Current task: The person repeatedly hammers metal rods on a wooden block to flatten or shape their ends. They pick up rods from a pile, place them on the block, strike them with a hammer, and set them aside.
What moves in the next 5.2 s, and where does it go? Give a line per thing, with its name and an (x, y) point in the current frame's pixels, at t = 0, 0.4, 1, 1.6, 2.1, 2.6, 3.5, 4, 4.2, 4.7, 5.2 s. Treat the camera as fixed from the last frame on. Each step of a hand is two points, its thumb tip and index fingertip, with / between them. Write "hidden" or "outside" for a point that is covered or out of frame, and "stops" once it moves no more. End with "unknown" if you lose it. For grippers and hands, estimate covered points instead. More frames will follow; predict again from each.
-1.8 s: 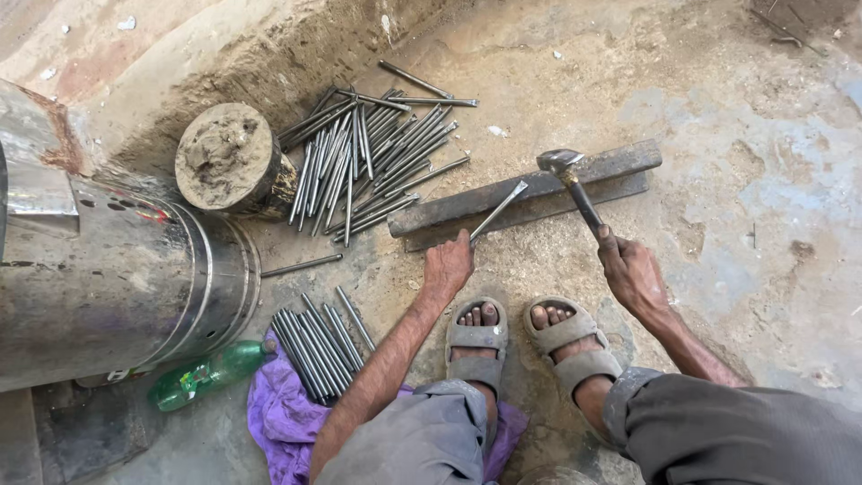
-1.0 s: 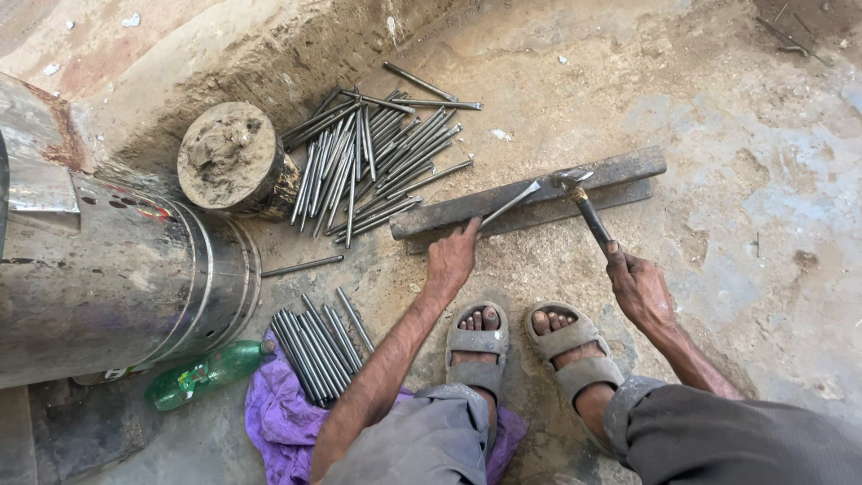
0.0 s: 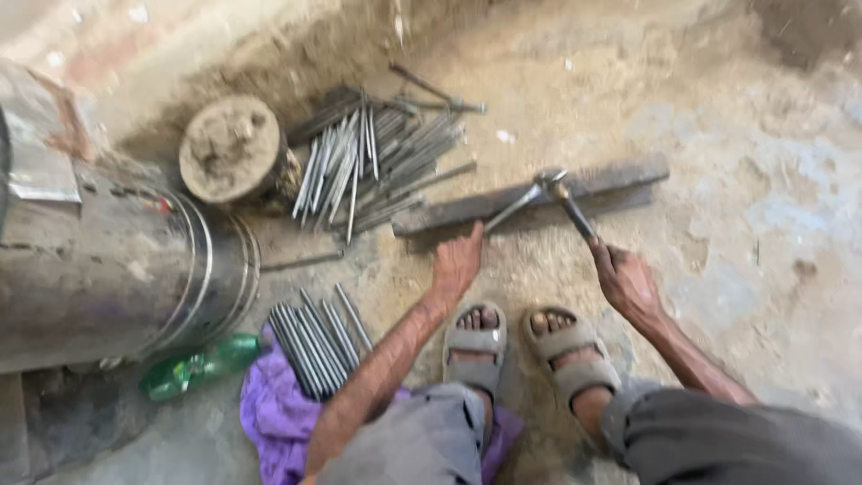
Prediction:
hammer: (568, 205) (569, 222) (612, 269) (611, 268) (600, 274) (584, 155) (557, 180) (569, 225) (592, 216) (599, 184) (560, 218)
steel rod: (509, 210) (496, 210) (319, 208) stops
steel rod: (354, 317) (354, 317) (354, 317) (368, 307) (489, 231) (489, 227) (481, 225) (485, 233) (488, 231) (500, 218) (505, 218)
left hand: (470, 239)/(476, 216) (472, 244)/(466, 235) (345, 271)/(324, 272) (396, 322)/(385, 326) (465, 268)/(457, 258) (460, 261)/(456, 256) (461, 270)/(456, 265) (468, 268)/(462, 269) (469, 269)/(467, 262) (477, 245)/(466, 242) (483, 252)/(475, 251)
right hand: (593, 244)/(602, 271) (597, 256)/(608, 285) (631, 303)/(636, 330) (630, 300)/(639, 324) (621, 308)/(627, 334) (626, 220)/(622, 256) (585, 211)/(592, 245) (594, 253)/(603, 290) (618, 253)/(623, 294) (625, 228)/(624, 270) (577, 238)/(579, 269)

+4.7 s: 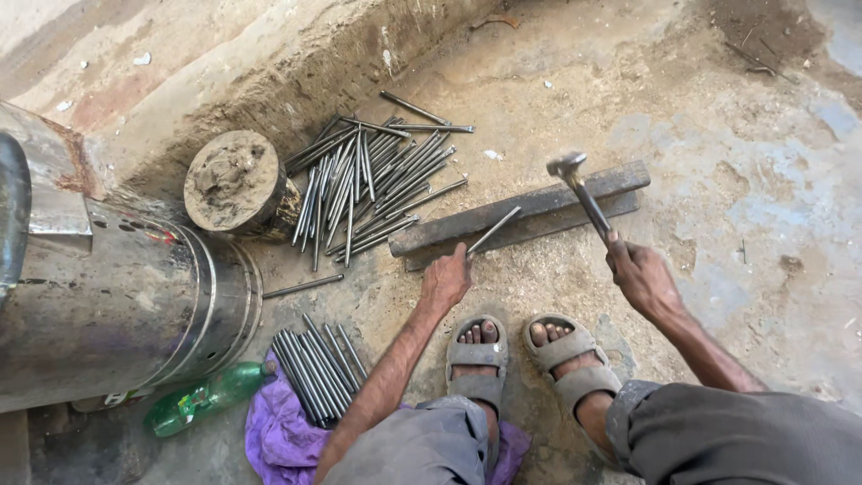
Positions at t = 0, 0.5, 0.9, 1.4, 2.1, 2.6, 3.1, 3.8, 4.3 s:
hammer: (583, 194) (549, 228) (621, 123) (595, 139) (566, 206) (554, 220) (550, 218) (532, 218) (551, 233)
steel rod: (492, 232) (497, 233) (497, 234) (497, 233) (491, 232) (490, 233) (487, 234) (489, 233) (464, 296)
left hand: (472, 261)/(462, 259) (478, 267)/(471, 266) (479, 266)/(471, 267) (477, 269)/(469, 267) (473, 258)/(461, 254) (461, 263)/(463, 242) (459, 257)/(462, 236) (458, 262)/(458, 244) (465, 300)/(461, 293)
right hand: (612, 234)/(615, 276) (567, 246)/(572, 278) (628, 213)/(613, 239) (610, 215)/(601, 245) (594, 242)/(603, 283) (574, 242)/(586, 283) (572, 241)/(584, 279) (561, 246)/(583, 277) (578, 264)/(590, 291)

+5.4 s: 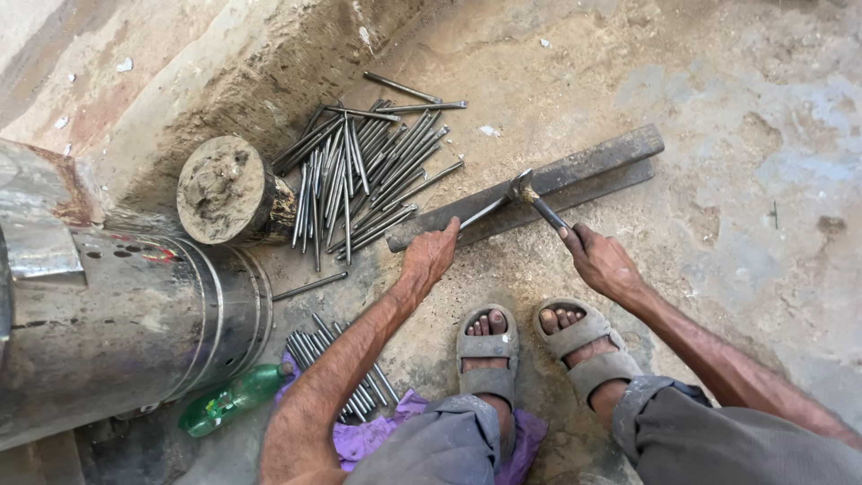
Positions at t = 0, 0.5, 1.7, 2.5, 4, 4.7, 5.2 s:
hammer: (541, 206) (549, 209) (572, 175) (570, 207) (540, 213) (535, 208) (586, 208)
steel rod: (481, 214) (490, 209) (513, 223) (479, 284) (497, 227) stops
left hand: (445, 236)/(446, 231) (447, 228)/(448, 221) (478, 249)/(471, 252) (482, 284)/(476, 278) (485, 245)/(478, 251) (483, 256)/(480, 248) (469, 261)/(467, 245)
right hand: (562, 232)/(570, 246) (569, 214)/(579, 234) (593, 212)/(606, 232) (583, 235)/(589, 258) (564, 228)/(574, 240) (566, 230)/(581, 242) (602, 233)/(619, 258)

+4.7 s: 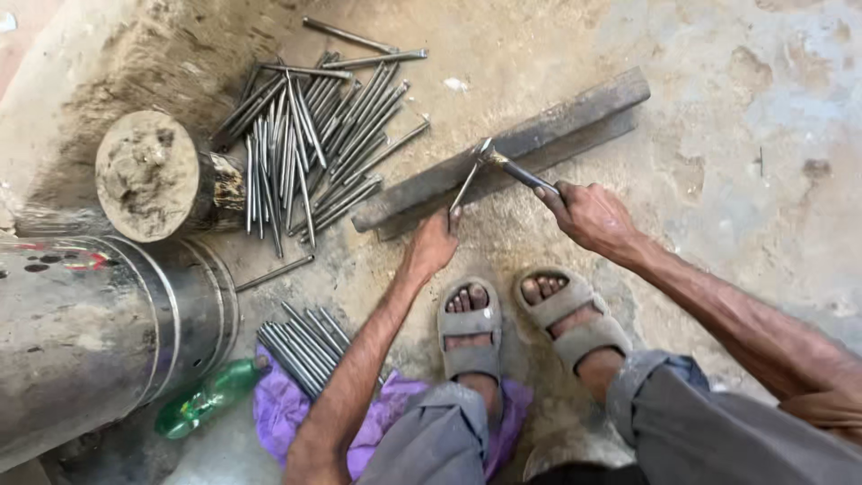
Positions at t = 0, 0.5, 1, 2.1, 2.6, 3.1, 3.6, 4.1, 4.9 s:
hammer: (509, 167) (563, 162) (519, 168) (522, 186) (590, 153) (649, 225) (653, 198) (642, 231) (621, 238)
steel rod: (465, 186) (471, 183) (471, 183) (473, 191) (298, 136) stops
steel rod: hidden hidden hidden hidden hidden (362, 320) (354, 301) (345, 315) (399, 221)
left hand: (456, 221)/(452, 213) (442, 228)/(439, 210) (443, 227)/(439, 208) (451, 229)/(445, 205) (303, 173)/(233, 171) (373, 340)/(347, 348) (378, 332)/(379, 331) (369, 349)/(369, 346) (388, 274)/(389, 277)
right hand: (543, 190)/(559, 201) (581, 190)/(598, 214) (547, 203)/(562, 218) (552, 206)/(564, 216) (613, 186)/(622, 216) (638, 231)/(654, 254) (632, 227)/(649, 250) (616, 246)/(631, 267) (637, 262)/(650, 285)

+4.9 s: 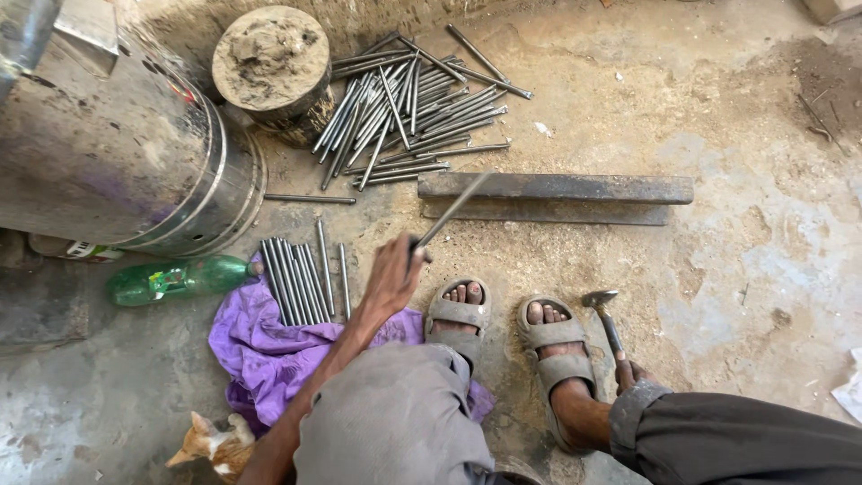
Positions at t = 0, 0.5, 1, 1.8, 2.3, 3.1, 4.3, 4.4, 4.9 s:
hammer: (607, 323) (599, 313) (602, 191) (603, 176) (606, 205) (612, 201) (600, 194) (630, 154) (603, 173)
steel rod: (451, 212) (516, 206) (517, 207) (519, 208) (521, 207) (510, 210) (513, 206) stops
left hand: (421, 249)/(416, 254) (485, 233)/(474, 231) (483, 228)/(469, 229) (482, 231)/(473, 226) (493, 232)/(481, 228) (475, 241)/(474, 225) (485, 224)/(481, 220) (485, 222)/(480, 218) (480, 212)/(477, 208)
right hand: (614, 348)/(615, 374) (613, 338)/(613, 360) (616, 236)/(610, 258) (613, 206)/(611, 242) (616, 221)/(615, 251) (621, 233)/(621, 257) (604, 217)/(601, 250) (644, 200)/(635, 239) (625, 217)/(619, 241)

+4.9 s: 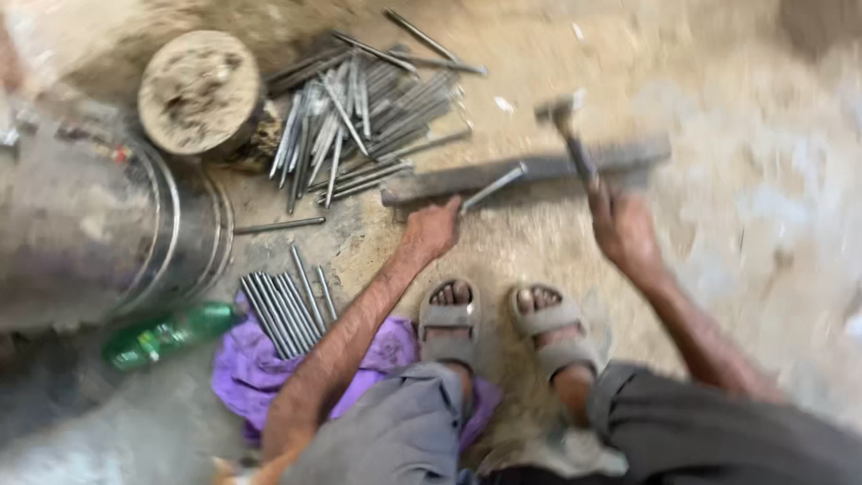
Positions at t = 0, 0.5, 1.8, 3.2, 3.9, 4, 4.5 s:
hammer: (572, 141) (552, 168) (562, 179) (547, 205) (575, 151) (551, 188) (558, 179)
left hand: (454, 204)/(450, 200) (459, 216)/(456, 206) (462, 233)/(452, 229) (461, 227)/(453, 220) (452, 221)/(456, 203) stops
right hand: (602, 185)/(601, 209) (575, 202)/(581, 221) (577, 216)/(569, 230) (572, 234)/(577, 260) (590, 202)/(582, 221) (567, 208)/(569, 225) (576, 206)/(585, 225)

